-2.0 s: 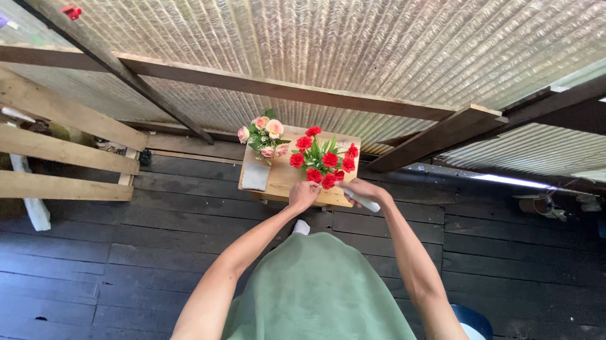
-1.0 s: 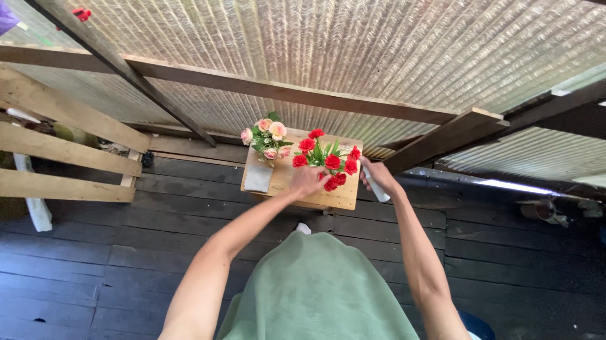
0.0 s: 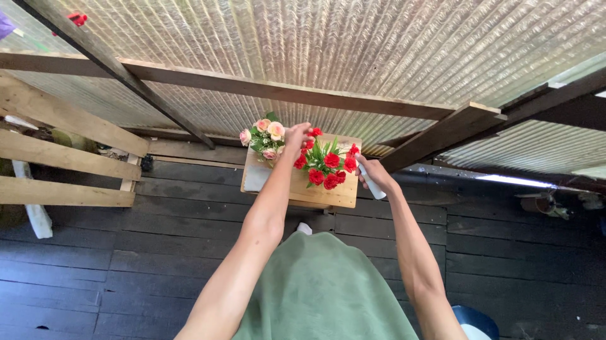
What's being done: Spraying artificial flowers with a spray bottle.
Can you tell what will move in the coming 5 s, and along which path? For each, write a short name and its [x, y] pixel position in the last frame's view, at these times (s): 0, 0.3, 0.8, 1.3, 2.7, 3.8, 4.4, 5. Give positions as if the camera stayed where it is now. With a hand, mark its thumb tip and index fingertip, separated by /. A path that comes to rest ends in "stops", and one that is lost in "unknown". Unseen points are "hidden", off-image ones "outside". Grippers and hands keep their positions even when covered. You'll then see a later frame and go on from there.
small white spray bottle: [372, 183] [374, 182] [373, 183] [375, 180] [392, 177] [386, 180] stops
left hand: [310, 124]/[310, 125] [296, 127]/[298, 126] [303, 139]/[303, 139] [326, 134]/[327, 133] [339, 164]/[336, 156] [335, 158]/[333, 158] [332, 144]/[332, 143] [341, 168]/[336, 160]
right hand: [353, 154]/[356, 174] [354, 154]/[357, 175] [354, 154]/[356, 174] [359, 148]/[358, 170] [364, 155]/[373, 171] [357, 159]/[365, 175] [358, 151]/[364, 170] [359, 156]/[367, 176]

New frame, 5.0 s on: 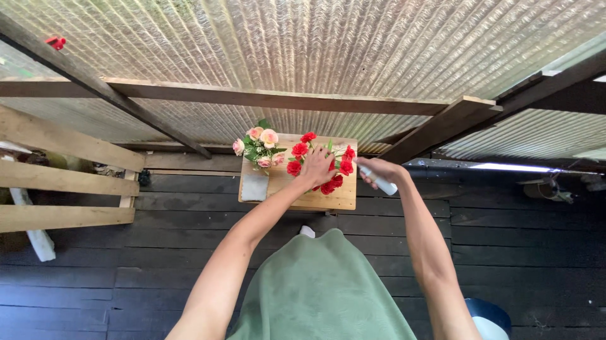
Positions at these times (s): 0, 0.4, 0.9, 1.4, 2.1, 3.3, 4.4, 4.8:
small white spray bottle: [381, 181] [379, 173] [377, 171] [376, 181] [384, 190] [373, 191] [378, 181] [378, 184]
left hand: [337, 170]/[331, 162] [332, 174]/[329, 162] [332, 174]/[330, 162] [327, 169]/[326, 165] [331, 153]/[333, 154] [325, 155]/[330, 154] [321, 156]/[325, 154] [304, 163]/[306, 163]
right hand: [353, 158]/[362, 177] [363, 142]/[364, 163] [364, 139]/[363, 161] [354, 153]/[359, 173] [360, 162]/[366, 182] [362, 163]/[361, 182] [374, 151]/[369, 169] [364, 155]/[365, 175]

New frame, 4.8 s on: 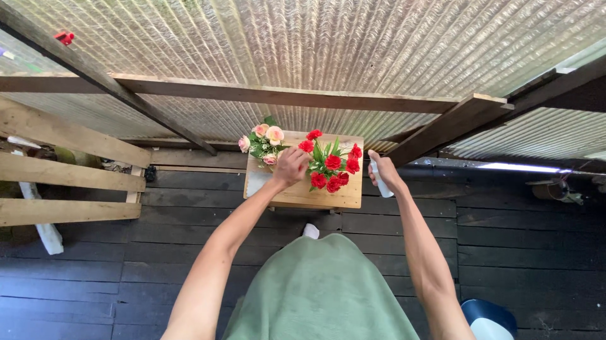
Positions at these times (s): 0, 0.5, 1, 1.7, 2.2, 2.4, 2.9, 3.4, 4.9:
small white spray bottle: [382, 181] [377, 185] [369, 169] [364, 166] [381, 178] [378, 184] [371, 178] [366, 171] [367, 177]
left hand: [307, 159]/[309, 160] [282, 180]/[284, 180] [279, 188]/[282, 189] [289, 184]/[291, 180] [296, 179]/[295, 175] [301, 179]/[299, 175] [304, 186]/[301, 179] [314, 184]/[309, 173] [318, 187]/[312, 176]
right hand: [368, 152]/[368, 173] [357, 161]/[362, 181] [364, 146]/[362, 166] [353, 150]/[358, 171] [371, 150]/[369, 171] [362, 158]/[363, 178] [373, 150]/[365, 169] [370, 148]/[361, 164] [374, 157]/[363, 172]

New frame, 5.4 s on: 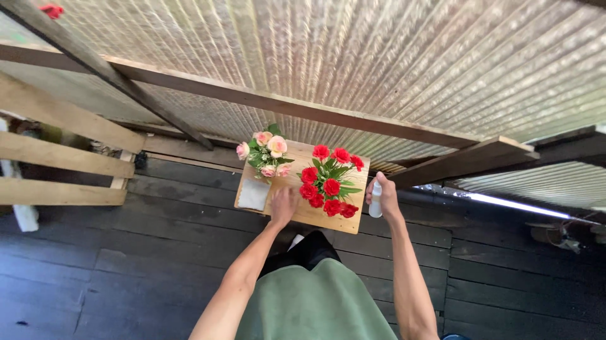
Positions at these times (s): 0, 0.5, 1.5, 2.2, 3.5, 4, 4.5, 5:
small white spray bottle: [376, 199] [368, 232] [367, 216] [363, 212] [358, 217] [352, 213] [349, 213] [357, 206]
left hand: [299, 197]/[293, 189] [300, 191]/[296, 193] [304, 194]/[302, 192] [301, 192]/[303, 191] [306, 204]/[303, 191] [301, 202]/[299, 190] [305, 197]/[302, 188] [312, 192]/[307, 186]
right hand: [378, 172]/[369, 192] [348, 211]/[354, 215] [362, 182]/[354, 206] [345, 180]/[345, 204] [335, 187]/[337, 212] [333, 184]/[332, 207] [334, 180]/[334, 206] [350, 177]/[344, 198]

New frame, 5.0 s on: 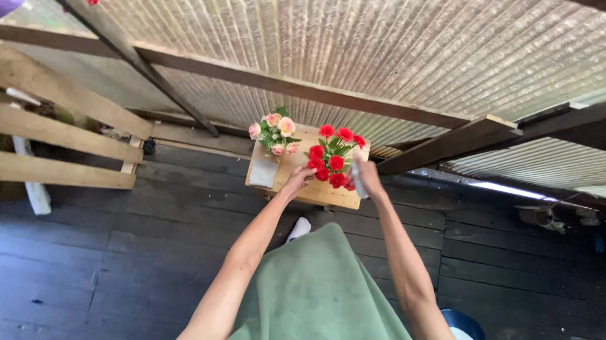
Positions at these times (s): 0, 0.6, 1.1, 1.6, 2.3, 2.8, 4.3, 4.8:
small white spray bottle: [359, 179] [365, 175] [364, 179] [370, 185] [371, 176] [370, 178] [380, 204] [376, 209]
left hand: [319, 169]/[314, 165] [318, 163]/[314, 161] [312, 161]/[313, 160] [317, 169]/[316, 168] [329, 176]/[327, 179] [327, 180]/[324, 180] [331, 189]/[334, 189] [338, 186]/[334, 185]
right hand: [354, 154]/[347, 173] [357, 145]/[353, 164] [350, 153]/[349, 172] [346, 163]/[351, 181] [357, 149]/[357, 168] [352, 152]/[354, 171] [365, 176]/[367, 197] [359, 184]/[363, 203]

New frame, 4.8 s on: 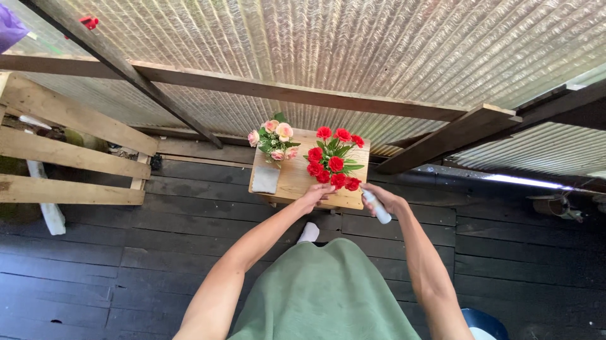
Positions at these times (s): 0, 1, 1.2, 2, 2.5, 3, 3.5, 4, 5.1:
small white spray bottle: [377, 208] [373, 184] [370, 181] [382, 174] [381, 175] [375, 182] [371, 181] [363, 186] [361, 188]
left hand: [337, 187]/[335, 187] [337, 192]/[336, 194] [332, 193]/[331, 194] [294, 184]/[296, 185] [290, 186]/[292, 186] [289, 188]/[292, 189] [293, 188]/[296, 189] [304, 181]/[310, 179] [296, 168]/[322, 174]
right hand: [358, 184]/[363, 203] [347, 172]/[363, 186] [345, 168]/[360, 184] [373, 147]/[371, 164] [374, 171]/[378, 164] [367, 177]/[376, 172] [364, 181]/[371, 172] [355, 188]/[364, 177] [362, 175]/[350, 165]

